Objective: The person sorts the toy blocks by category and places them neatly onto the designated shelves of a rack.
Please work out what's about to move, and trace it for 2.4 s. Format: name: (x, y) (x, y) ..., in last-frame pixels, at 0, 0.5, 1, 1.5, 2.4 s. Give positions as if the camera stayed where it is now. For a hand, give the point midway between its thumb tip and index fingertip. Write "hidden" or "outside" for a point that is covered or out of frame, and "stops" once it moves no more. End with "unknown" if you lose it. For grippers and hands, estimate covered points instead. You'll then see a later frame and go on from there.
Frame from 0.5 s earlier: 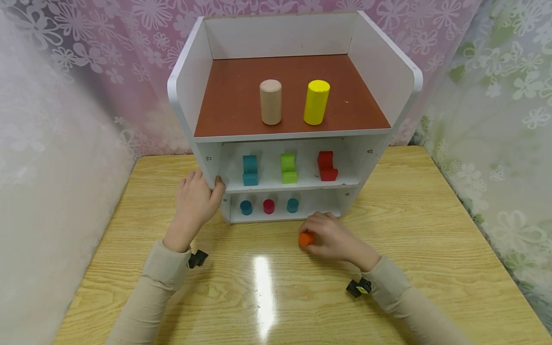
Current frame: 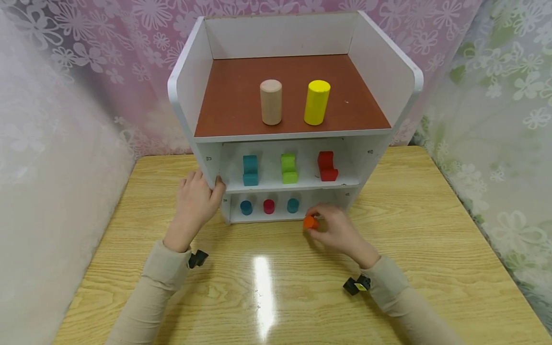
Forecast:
small orange cylinder block: (310, 222) (310, 207) (315, 204) stops
right hand: (313, 224) (315, 208) (318, 205) stops

